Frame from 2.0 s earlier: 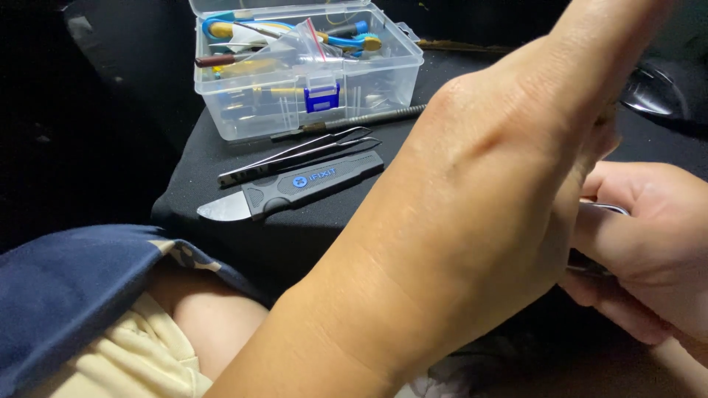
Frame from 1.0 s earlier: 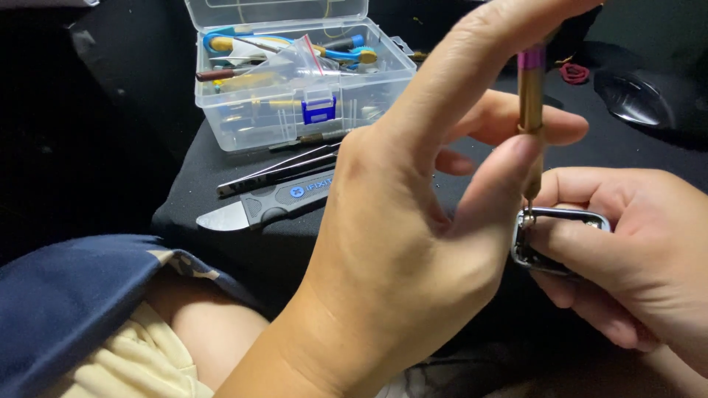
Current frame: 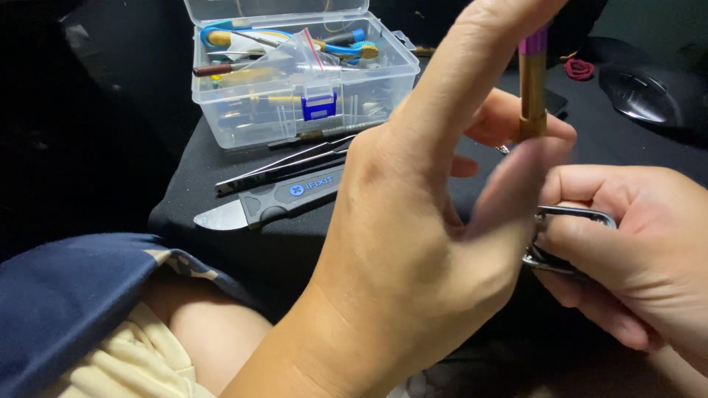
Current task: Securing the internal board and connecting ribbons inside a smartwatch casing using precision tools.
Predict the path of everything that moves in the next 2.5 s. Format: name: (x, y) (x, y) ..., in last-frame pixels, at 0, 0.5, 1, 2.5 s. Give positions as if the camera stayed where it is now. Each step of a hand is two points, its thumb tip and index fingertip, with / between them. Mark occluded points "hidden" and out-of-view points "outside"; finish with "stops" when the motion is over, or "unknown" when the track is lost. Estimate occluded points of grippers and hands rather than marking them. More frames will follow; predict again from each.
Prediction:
gold and purple precision screwdriver: (533, 105) (533, 116) (544, 110) (498, 112)
left hand: (469, 126)/(430, 27) (477, 110)/outside (482, 116)/(441, 2) (494, 143)/(458, 25)
right hand: (516, 215)/(530, 258) (521, 219)/(519, 248) (518, 217)/(515, 249) (536, 222)/(501, 227)

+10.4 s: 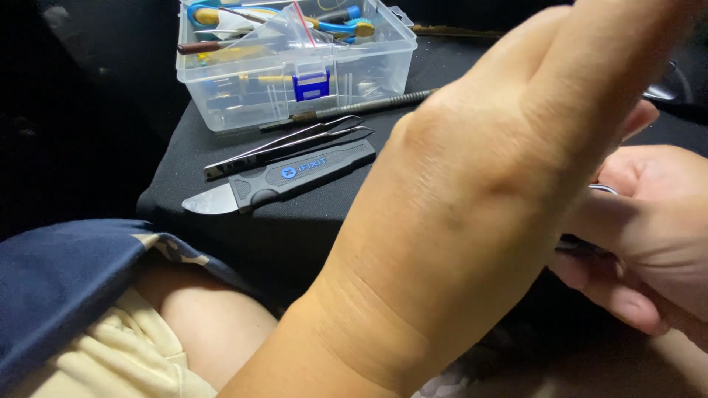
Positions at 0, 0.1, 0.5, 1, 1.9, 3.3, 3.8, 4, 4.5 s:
gold and purple precision screwdriver: (547, 67) (551, 67) (567, 66) (549, 59) (558, 70) (443, 53) (461, 78) (456, 89) (443, 140)
open smartwatch casing with ribbon cables: (584, 219) (581, 219) (575, 217) (566, 222) (570, 224) (559, 180) (546, 177) (546, 171) (552, 179)
left hand: (489, 120)/(461, 102) (484, 125)/(459, 105) (471, 118)/(458, 97) (464, 105)/(463, 77) (468, 91)/(502, 58) (540, 142)/(508, 123) (565, 233)/(510, 154) (541, 210)/(516, 161) (546, 220)/(524, 163)
right hand: (515, 191)/(577, 254) (514, 190)/(570, 258) (527, 202)/(534, 245) (527, 207)/(501, 227) (524, 205)/(506, 225) (573, 170)/(517, 170) (573, 165)/(498, 163) (583, 152)/(497, 148) (596, 162)/(502, 150)

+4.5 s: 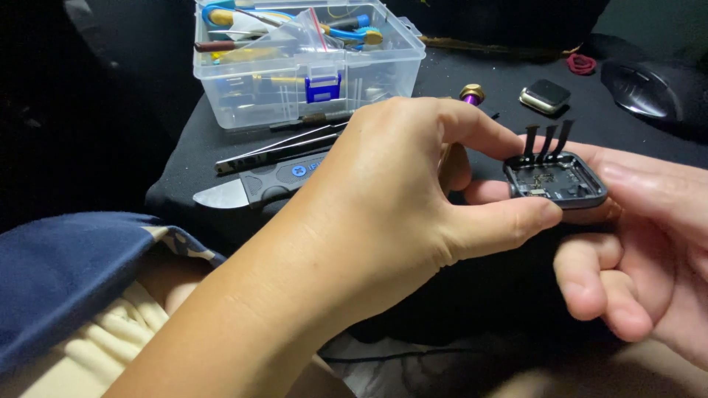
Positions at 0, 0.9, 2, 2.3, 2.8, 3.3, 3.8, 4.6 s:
gold and purple precision screwdriver: (456, 138) (454, 149) (499, 68) (423, 95) (332, 129) (291, 149) stops
open smartwatch casing with ribbon cables: (554, 180) (564, 179) (585, 161) (702, 131) (668, 155) (642, 175) (604, 186) (563, 201)
thin black watch component strip: (519, 157) (519, 157) (519, 157) (519, 157) (519, 157) (519, 157) (547, 133) (544, 154)
left hand: (551, 216)/(529, 165) (569, 223)/(547, 142) (496, 139)/(525, 118) (414, 124)/(482, 65) (341, 141)/(348, 131) (482, 145)/(474, 148) (530, 134)/(521, 133) (541, 182)/(530, 125)
right hand: (596, 165)/(504, 154) (603, 158)/(520, 128) (666, 136)/(547, 186) outside/(634, 96) (660, 141)/(609, 137) (642, 162)/(592, 142) (599, 181)/(568, 160) (574, 190)/(541, 167)

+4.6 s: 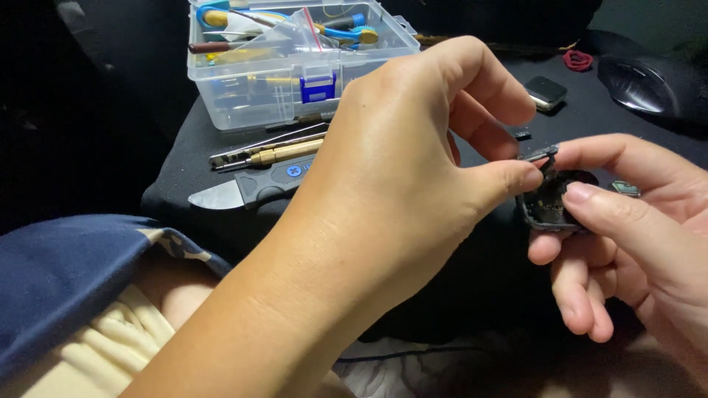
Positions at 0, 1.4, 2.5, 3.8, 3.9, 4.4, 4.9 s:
open smartwatch casing with ribbon cables: (560, 201) (549, 204) (551, 206) (546, 220) (549, 214) (566, 200) (560, 203)
thin black watch component strip: (539, 155) (518, 162) (521, 183) (533, 198) (526, 189) hidden hidden
left hand: (536, 183)/(523, 126) (508, 167)/(514, 160) (504, 188)/(501, 146) (517, 200)/(512, 159) (530, 184)/(522, 163) (523, 180)/(504, 182) (507, 185)/(520, 198)
right hand: (571, 190)/(537, 167) (599, 193)/(515, 183) (565, 206)/(510, 176) (552, 231)/(500, 175) (560, 228)/(499, 176) (568, 212)/(512, 174) (553, 219)/(523, 168)

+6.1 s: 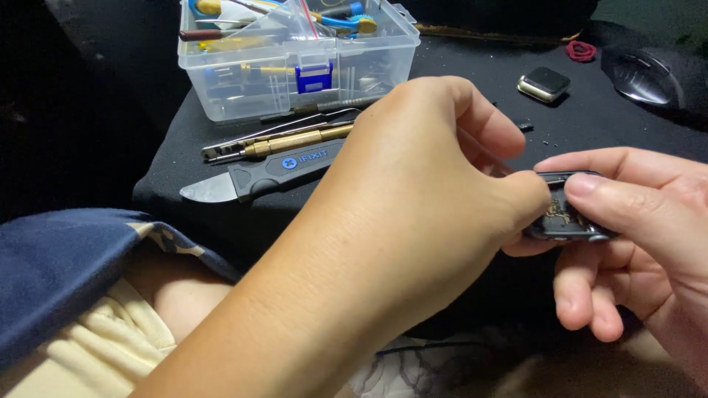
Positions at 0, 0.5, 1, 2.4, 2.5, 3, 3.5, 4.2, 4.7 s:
open smartwatch casing with ribbon cables: (569, 206) (578, 221) (578, 213) (565, 191) (565, 194) (583, 224) (579, 214) (599, 241) (606, 249)
left hand: (524, 194)/(515, 163) (560, 189)/(529, 187) (572, 199)/(523, 187) (543, 188)/(522, 189) (540, 190)/(526, 188) (562, 198)/(535, 189) (535, 186)/(528, 192) (569, 206)/(555, 198) (567, 219)/(550, 216)
right hand: (572, 182)/(533, 176) (574, 177)/(554, 173) (574, 178)/(550, 174) (572, 197)/(535, 169) (574, 186)/(539, 169) (574, 181)/(551, 183) (571, 182)/(556, 175) (564, 214)/(538, 202) (589, 230)/(556, 204)

